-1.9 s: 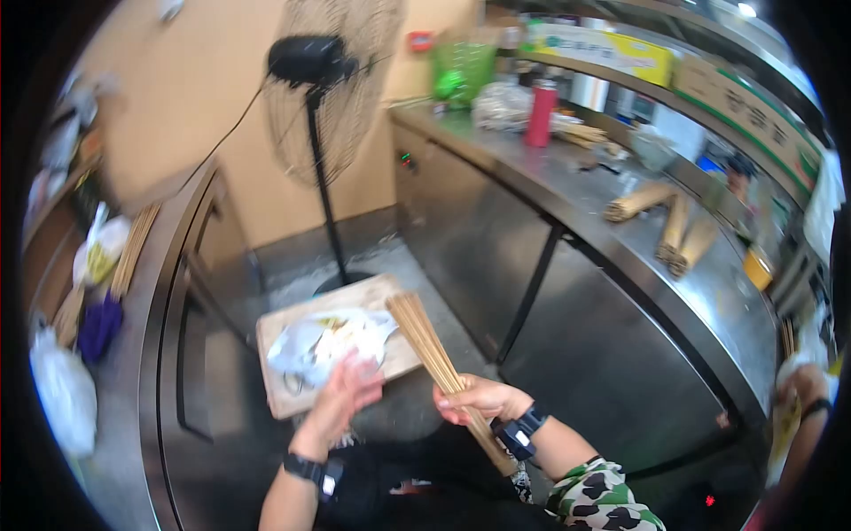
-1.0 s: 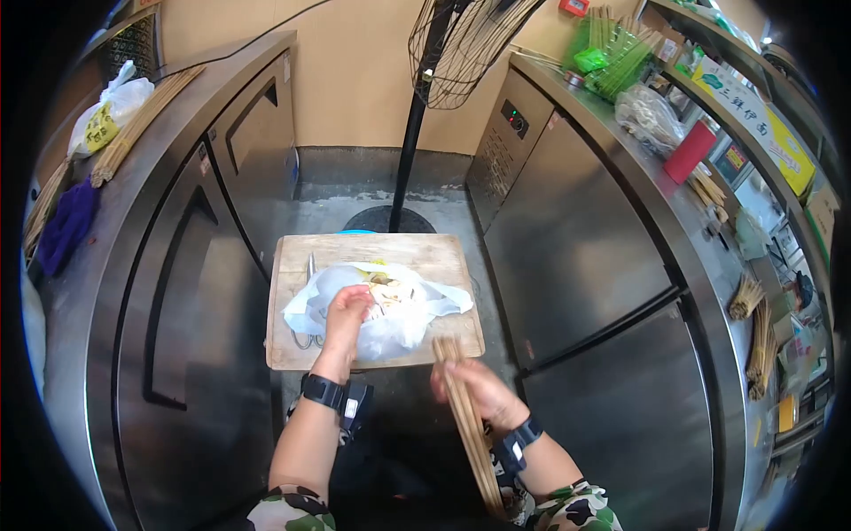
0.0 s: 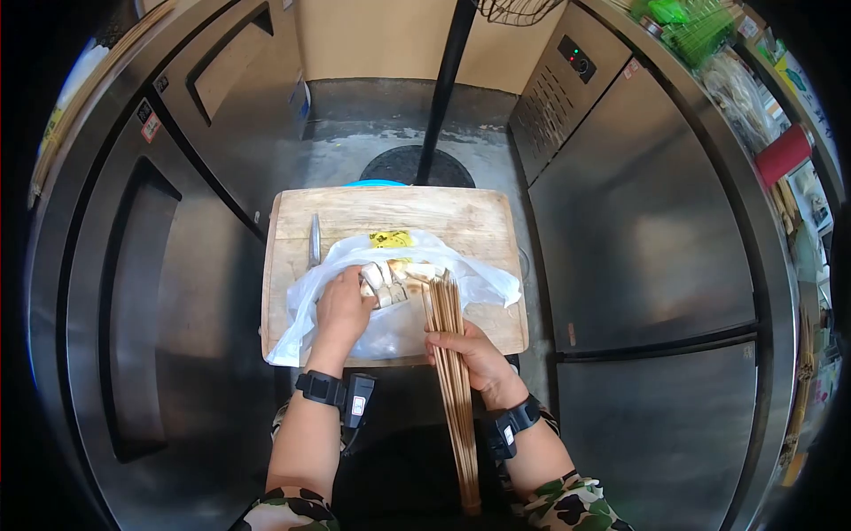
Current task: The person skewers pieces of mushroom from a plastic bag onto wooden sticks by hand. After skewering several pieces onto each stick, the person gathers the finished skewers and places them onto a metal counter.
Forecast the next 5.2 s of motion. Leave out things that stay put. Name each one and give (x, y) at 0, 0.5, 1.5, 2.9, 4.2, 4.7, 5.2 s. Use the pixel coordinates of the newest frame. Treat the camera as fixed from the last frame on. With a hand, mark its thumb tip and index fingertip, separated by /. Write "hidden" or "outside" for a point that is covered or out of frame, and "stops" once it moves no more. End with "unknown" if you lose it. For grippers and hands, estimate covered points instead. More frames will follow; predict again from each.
bundle of wooden skewers: (455, 385) (479, 389) (468, 381) (481, 385) stops
white mushroom piece: hidden (366, 292) (424, 274) (433, 292) (436, 326) stops
white mushroom piece: hidden hidden hidden hidden (385, 294) (419, 282) (435, 286)
left hand: (372, 302)/(360, 271) (373, 304)/(365, 283) (423, 286)/(424, 263) (433, 305)/(440, 285) (389, 303)/(380, 287) (412, 287)/(418, 269) (428, 298)/(437, 276)
right hand: (430, 337)/(426, 329) (458, 337)/(448, 333) (444, 335)/(443, 326) (453, 339)/(453, 323) (458, 350)/(458, 332) (450, 349)/(453, 331) (451, 348)/(456, 331)

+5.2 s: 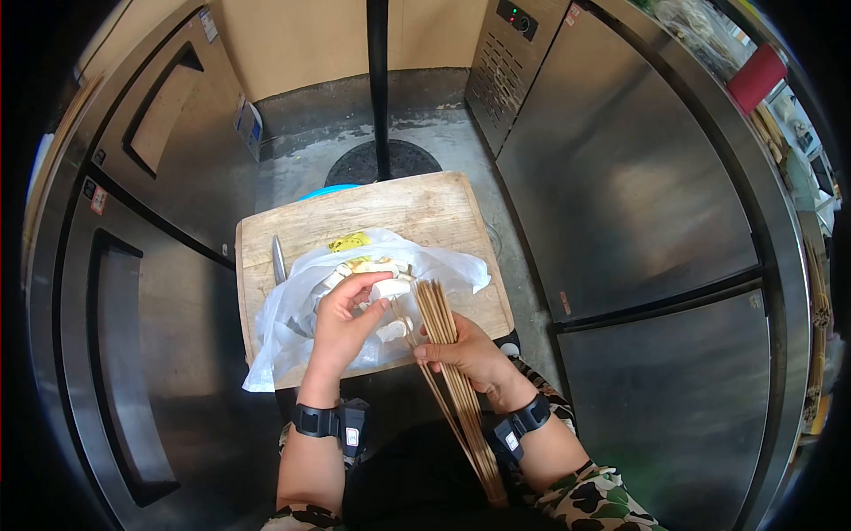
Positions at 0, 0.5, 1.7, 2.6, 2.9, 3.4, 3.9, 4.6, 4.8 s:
bundle of wooden skewers: (457, 385) (460, 385) (472, 386) (473, 384) (474, 384) (471, 382) (480, 381) (473, 385) (471, 387)
white mushroom piece: (394, 329) (395, 329) hidden hidden (411, 324) hidden hidden hidden hidden
white mushroom piece: (390, 288) (394, 286) (420, 313) (414, 313) (417, 308) (415, 332) (430, 325) stops
left hand: (385, 302)/(389, 277) (389, 301)/(391, 277) (405, 327)/(418, 306) (425, 320)/(421, 284) (422, 337)/(416, 288) (425, 341)/(424, 324) (422, 336)/(424, 320) (373, 309)/(362, 294) (374, 306)/(365, 291)
right hand: (417, 350)/(422, 330) (419, 349)/(425, 331) (433, 360)/(439, 339) (441, 362)/(440, 339) (440, 352)/(443, 338) (439, 360)/(435, 342) (455, 343)/(456, 318) (444, 349)/(443, 324) (442, 346)/(440, 325)

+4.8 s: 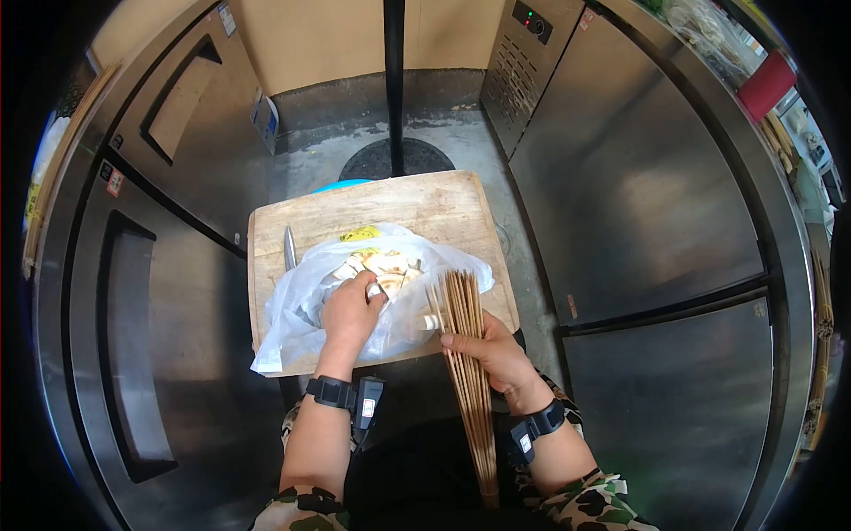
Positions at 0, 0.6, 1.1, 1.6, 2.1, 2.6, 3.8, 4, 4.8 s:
white mushroom piece: (433, 321) (416, 327) (413, 327) (420, 327) (422, 330) (425, 324) hidden hidden hidden
white mushroom piece: (374, 289) (388, 270) (398, 276) (407, 292) (420, 304) (420, 309) (422, 310) (422, 309) (409, 312)
white mushroom piece: hidden hidden hidden hidden hidden hidden (357, 290) (360, 286) (386, 271)
left hand: (382, 299)/(373, 284) (386, 284)/(386, 259) (394, 290)/(393, 261) (395, 304)/(405, 282) (404, 318)/(416, 294) (410, 321)/(415, 298) (361, 302)/(350, 284) (370, 301)/(356, 284) (382, 281)/(383, 258)
right hand: (445, 339)/(445, 319) (427, 347)/(429, 324) (422, 350)/(424, 325) (428, 353)/(428, 324) (430, 358)/(435, 334) (434, 344)/(437, 319) (447, 348)/(441, 338) (440, 347)/(438, 338) (426, 347)/(426, 341)

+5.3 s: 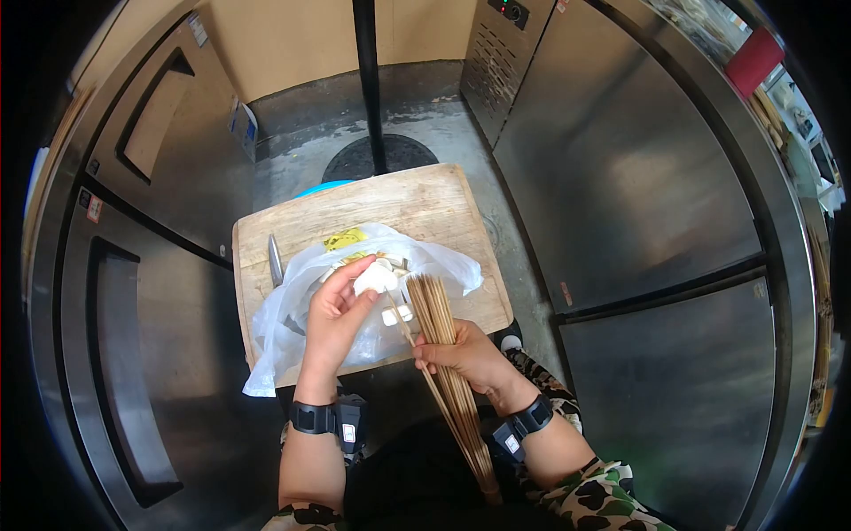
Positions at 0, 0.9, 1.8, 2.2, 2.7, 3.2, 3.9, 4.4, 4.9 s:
bundle of wooden skewers: (452, 384) (458, 386) (474, 380) (469, 382) (458, 384) stops
white mushroom piece: (375, 279) (390, 315) (420, 316) (412, 320) (397, 322) (396, 322) (395, 322) (393, 321) (400, 322)
white mushroom piece: hidden hidden hidden hidden (364, 300) (364, 300) (375, 283) (382, 282) (390, 292)
left hand: (379, 293)/(374, 260) (399, 327)/(393, 304) (374, 298)/(370, 283) (328, 293)/(331, 272) (354, 288)/(346, 282) (361, 313)/(356, 294) (377, 293)/(374, 271) (384, 291)/(382, 266) (389, 302)/(391, 280)
right hand: (416, 350)/(415, 345) (423, 373)/(422, 363) (446, 350)/(442, 345) (439, 351)/(434, 342) (423, 351)/(422, 329) (424, 348)/(421, 332) (417, 348)/(417, 328) (413, 349)/(420, 335) (417, 356)/(423, 337)

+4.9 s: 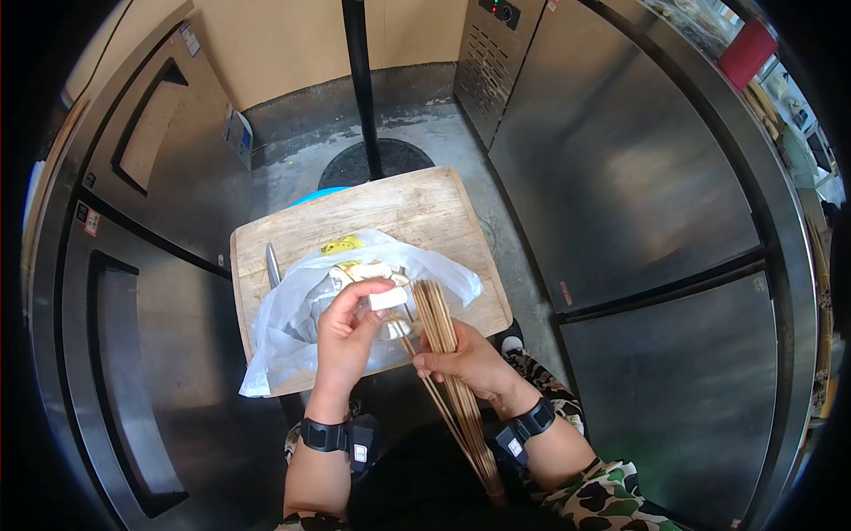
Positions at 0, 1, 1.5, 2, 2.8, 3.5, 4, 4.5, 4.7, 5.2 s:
bundle of wooden skewers: (456, 386) (469, 382) (469, 384) (466, 384) (456, 384) (457, 384) (459, 384) (467, 385) (471, 383) (482, 380)
white mushroom piece: (398, 328) (411, 327) (418, 326) (414, 327) (405, 328) (404, 329) (405, 329) (416, 327) hidden hidden
white mushroom piece: (387, 299) (400, 325) (391, 332) (389, 333) (380, 335) (379, 334) (380, 334) hidden hidden hidden
white mushroom piece: hidden hidden (375, 278) (377, 269) (388, 280) (387, 281) (388, 282) (404, 306) (415, 323) (424, 319)
left hand: (386, 308)/(387, 287) (413, 330)/(414, 308) (371, 291)/(369, 269) (372, 284)/(372, 264) (382, 297)/(382, 268) (382, 297)/(380, 264) (382, 297)/(378, 265) (394, 318)/(407, 296) (404, 332)/(420, 312) (375, 306)/(373, 291)
right hand: (416, 361)/(421, 342) (444, 355)/(437, 348) (443, 352)/(436, 346) (429, 352)/(431, 339) (417, 354)/(420, 341) (417, 354)/(419, 340) (418, 354)/(419, 341) (429, 358)/(433, 343) (433, 357)/(437, 343) (463, 348)/(459, 338)

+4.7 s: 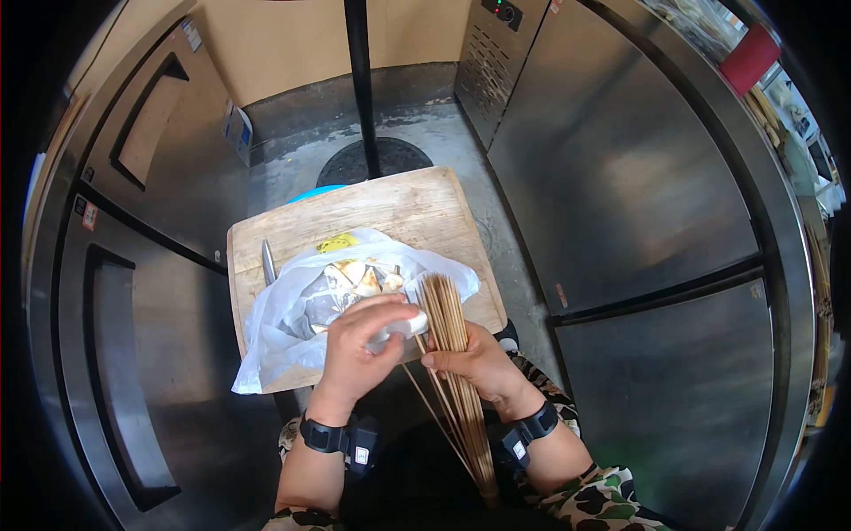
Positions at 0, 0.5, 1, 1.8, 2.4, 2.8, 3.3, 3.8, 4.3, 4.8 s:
bundle of wooden skewers: (461, 385) (473, 382) (467, 386) (443, 386) (447, 385) (455, 388) stops
white mushroom piece: (407, 324) (416, 320) (408, 325) (386, 330) (395, 331) hidden hidden hidden hidden hidden
white mushroom piece: hidden hidden (383, 283) (366, 278) (373, 288) (396, 317) (395, 320) (381, 320) (396, 318) (399, 323)
left hand: (395, 332)/(411, 312) (368, 306)/(366, 290) (381, 293)/(373, 272) (360, 287)/(361, 271) (381, 300)/(377, 274) (401, 329)/(404, 305) (404, 327)/(401, 308) (389, 325)/(385, 308) (405, 328)/(402, 307) (406, 333)/(403, 314)
right hand: (424, 358)/(428, 344) (455, 350)/(450, 339) (447, 349)/(440, 335) (413, 352)/(410, 343) (414, 352)/(412, 345) (424, 360)/(421, 352) (422, 361)/(418, 344) (423, 354)/(419, 337) (425, 358)/(424, 345) (423, 359)/(426, 347)

